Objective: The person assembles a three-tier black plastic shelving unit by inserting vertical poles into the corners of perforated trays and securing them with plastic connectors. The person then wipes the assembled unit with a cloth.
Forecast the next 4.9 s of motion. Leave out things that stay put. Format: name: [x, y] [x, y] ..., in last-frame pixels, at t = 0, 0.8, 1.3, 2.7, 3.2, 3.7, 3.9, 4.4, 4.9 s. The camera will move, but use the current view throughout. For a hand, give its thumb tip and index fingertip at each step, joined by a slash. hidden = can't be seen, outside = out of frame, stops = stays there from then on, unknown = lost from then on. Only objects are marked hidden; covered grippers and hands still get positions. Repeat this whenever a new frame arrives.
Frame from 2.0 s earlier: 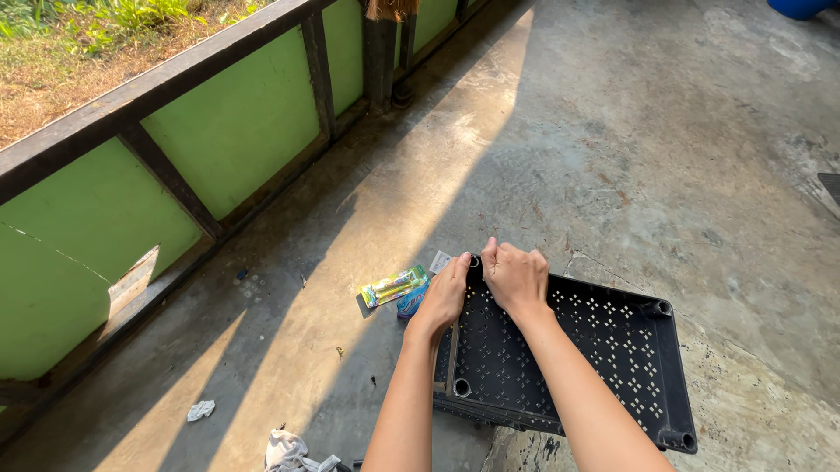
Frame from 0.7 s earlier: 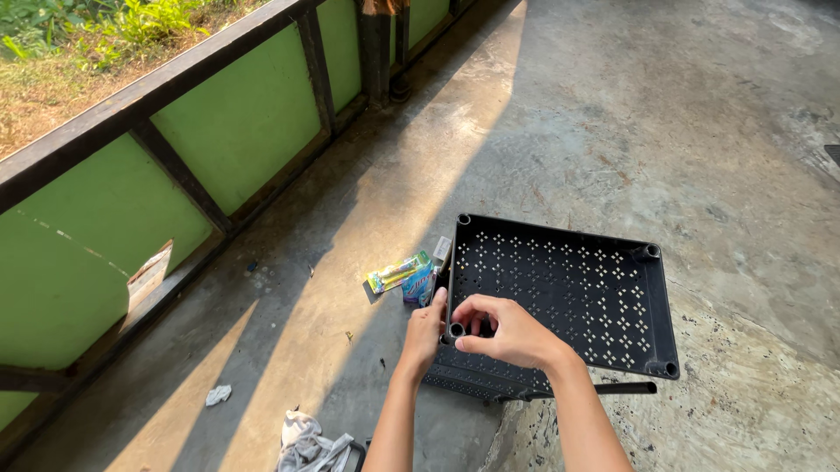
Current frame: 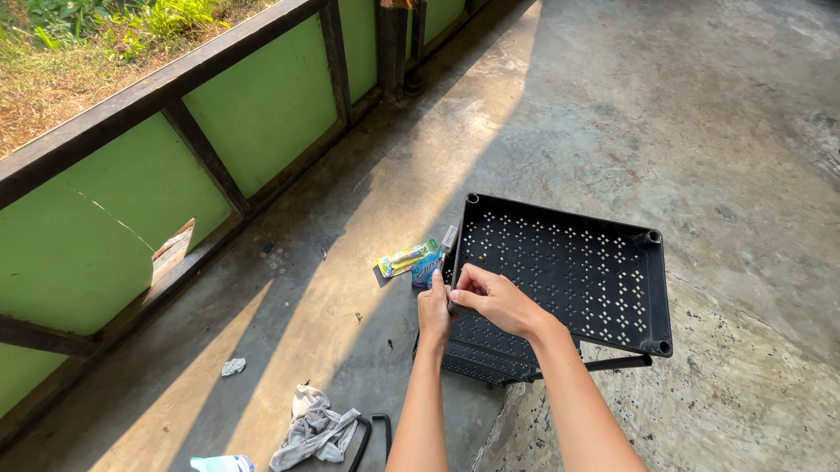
left hand: [433, 271]/[452, 302] [437, 275]/[456, 301] [431, 274]/[461, 265] [649, 359]/[655, 348] [653, 360]/[671, 353] [651, 364]/[667, 355] [655, 365]/[673, 353] [653, 324]/[645, 319] [654, 322]/[647, 317]
right hand: [453, 293]/[465, 301] [452, 295]/[461, 300] [446, 242]/[463, 253] [690, 364]/[663, 354] [678, 347]/[650, 347] [666, 338]/[644, 339] [683, 340]/[649, 337] [661, 295]/[631, 327] [659, 295]/[622, 327]

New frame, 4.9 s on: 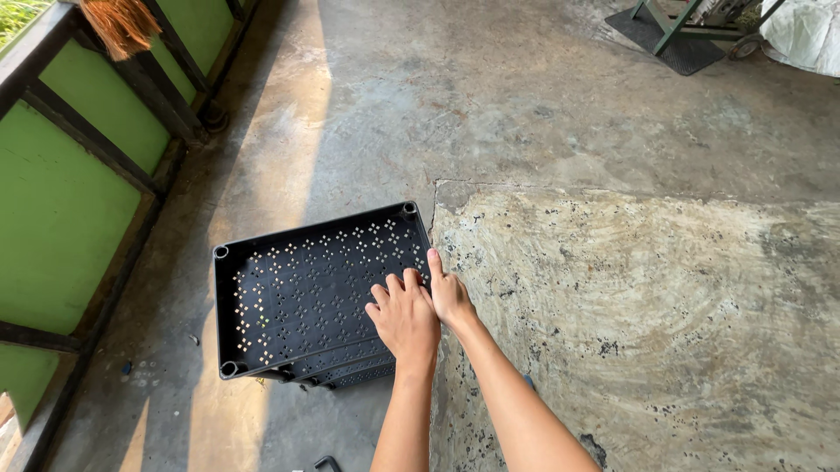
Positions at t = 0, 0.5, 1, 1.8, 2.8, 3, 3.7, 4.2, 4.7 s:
black plastic shelving unit with perforated trays: [322, 291] [323, 298] [314, 300] [309, 287] [308, 283] [305, 284] [309, 288] [310, 288] [305, 296]
left hand: [420, 288]/[415, 285] [421, 287]/[416, 284] [390, 227]/[386, 208] [385, 233]/[388, 222] [380, 240]/[382, 228] [384, 242]/[382, 227] [387, 241]/[385, 227] [392, 239]/[389, 226] [392, 235]/[392, 230]
right hand: [435, 251]/[433, 290] [433, 256]/[426, 278] [417, 230]/[400, 221] [408, 231]/[392, 226] [397, 246]/[394, 231] [396, 244]/[391, 230] [399, 245]/[398, 229] [409, 240]/[395, 232] [415, 235]/[396, 235]

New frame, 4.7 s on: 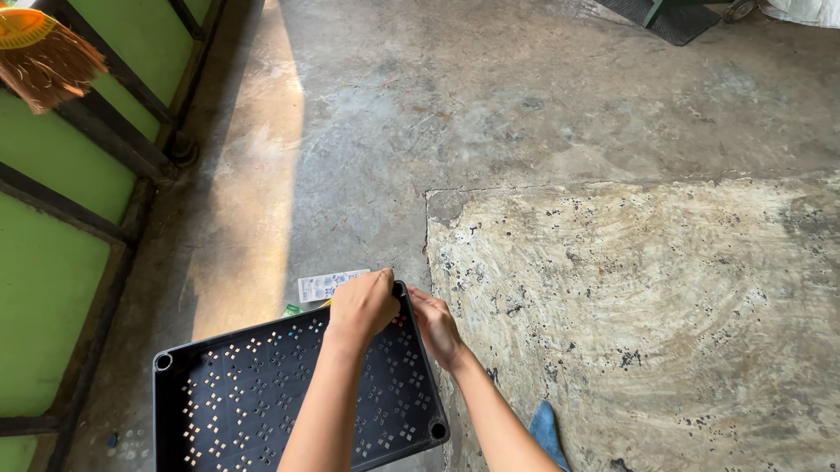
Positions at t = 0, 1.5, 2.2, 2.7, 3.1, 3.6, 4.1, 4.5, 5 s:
black plastic shelving unit with perforated trays: [291, 387] [313, 399] [317, 391] [299, 408] [316, 401] [311, 382] [289, 383] [301, 417] [299, 404]
left hand: [386, 293]/[385, 285] [403, 334]/[390, 286] [428, 373]/[406, 341] [388, 391]/[374, 357] [158, 393]/[138, 376] [185, 349]/[180, 319] [169, 360]/[166, 325] [195, 393]/[181, 360] [219, 463]/[246, 440]
right hand: [413, 291]/[391, 290] [435, 274]/[435, 280] [449, 331]/[444, 338] [432, 346]/[447, 326] [196, 346]/[206, 332] [139, 322]/[185, 325] [133, 330]/[188, 329] [114, 347]/[144, 337] outside

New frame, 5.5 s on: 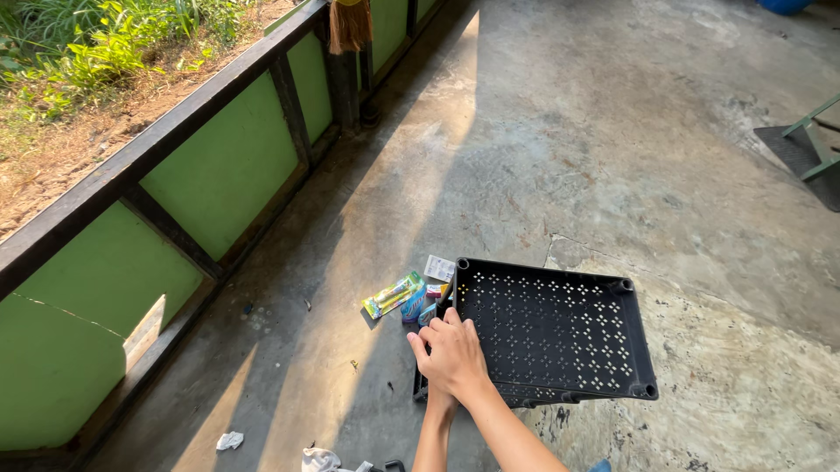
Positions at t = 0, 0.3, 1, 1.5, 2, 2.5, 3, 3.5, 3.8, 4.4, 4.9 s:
black plastic shelving unit with perforated trays: [545, 330] [545, 332] [537, 304] [537, 304] [537, 304] [537, 304] [537, 304] [537, 304] [537, 304] [547, 324] [556, 332]
black U-shaped plastic handle: [398, 467] [398, 467] [398, 467] [398, 467] outside outside outside [434, 390] [487, 321] [496, 282] [470, 278]
left hand: [460, 348]/[457, 330] [465, 354]/[458, 332] [415, 435]/[420, 420] outside outside outside [399, 468]/[387, 448] [432, 373]/[418, 350] [447, 323]/[452, 313] [447, 245]/[461, 240] [468, 238]/[470, 250]
right hand: [412, 338]/[424, 348] [408, 342]/[422, 351] [416, 442]/[407, 434] outside/[411, 469] outside/[420, 468] [409, 462]/[418, 456] [387, 425]/[400, 413] [417, 315]/[426, 300] [466, 271]/[469, 259] [486, 260]/[487, 249] [469, 267]/[484, 247]

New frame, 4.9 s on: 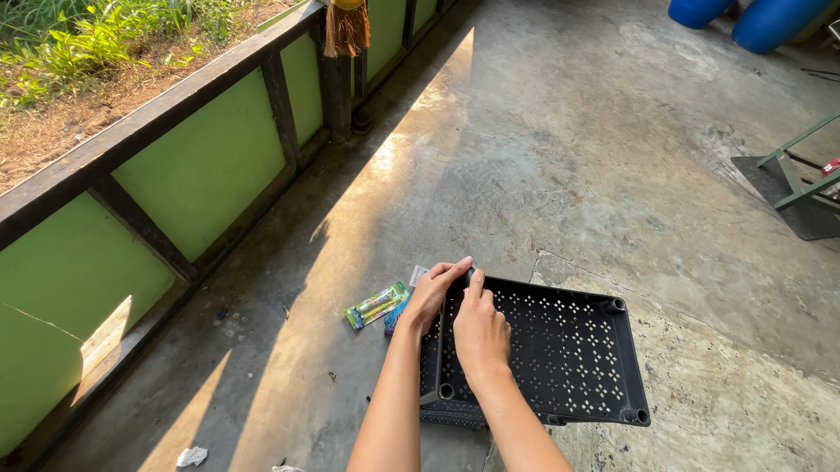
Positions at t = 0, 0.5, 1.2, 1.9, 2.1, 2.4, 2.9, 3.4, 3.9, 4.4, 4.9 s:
black plastic shelving unit with perforated trays: [545, 354] [549, 351] [570, 361] [578, 361] [577, 361] [584, 362] [559, 358] [551, 356] [546, 353] [552, 352] [557, 352]
black U-shaped plastic handle: [475, 315] [471, 319] [484, 320] [496, 322] [496, 325] [496, 328] [483, 341] [479, 341] [476, 345] [478, 349] [476, 339]
left hand: [467, 260]/[466, 272] [468, 263]/[468, 276] [464, 296]/[470, 279] [474, 302]/[477, 277] [474, 302]/[477, 280] [473, 303]/[477, 281] [464, 297]/[463, 278] [460, 322]/[454, 307] [462, 323]/[459, 309] [467, 322]/[461, 311] [475, 327]/[475, 317]
right hand: [467, 292]/[483, 270] [461, 292]/[477, 275] [482, 270]/[487, 291] [481, 273]/[502, 282] [475, 277]/[487, 276] [473, 278]/[491, 282] [464, 280]/[466, 308] [485, 319]/[478, 343] [478, 324]/[466, 349] [485, 319]/[472, 344] [484, 318]/[468, 341]

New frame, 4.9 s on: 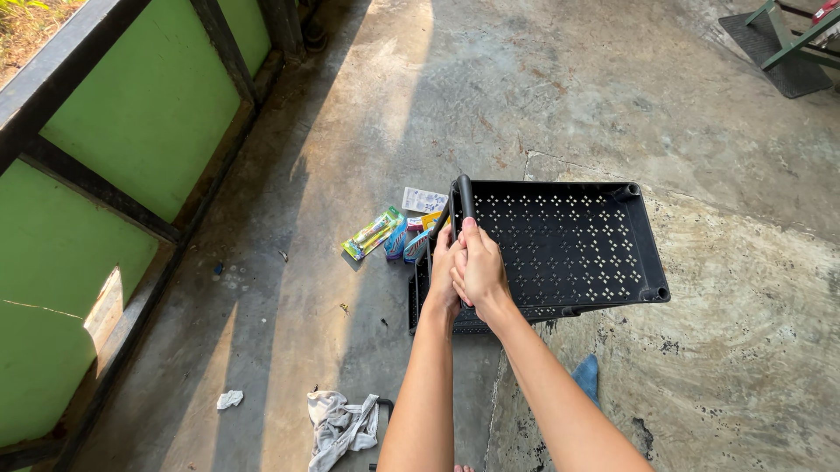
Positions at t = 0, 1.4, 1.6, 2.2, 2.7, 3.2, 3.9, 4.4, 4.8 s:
black plastic shelving unit with perforated trays: [551, 252] [542, 239] [551, 247] [524, 224] stops
black U-shaped plastic handle: [469, 236] [449, 232] [451, 230] [465, 227] stops
black U-shaped plastic handle: [390, 410] [390, 410] [390, 410] [390, 410] [390, 410] [390, 422] [417, 394] [563, 326] [668, 229]
left hand: [467, 232]/[466, 224] [462, 175]/[426, 195] [451, 174]/[436, 198] [378, 374]/[378, 370] [389, 432]/[379, 426] [398, 439]/[388, 427] [430, 409]/[413, 392] [557, 363]/[545, 330] [645, 242]/[644, 235]
right hand: [474, 219]/[461, 244] [440, 233]/[457, 207] [456, 229]/[461, 207] [406, 377]/[401, 357] [391, 403]/[391, 391] [392, 409]/[396, 394] [415, 372]/[416, 369] [537, 286]/[534, 285] [635, 193]/[625, 196]

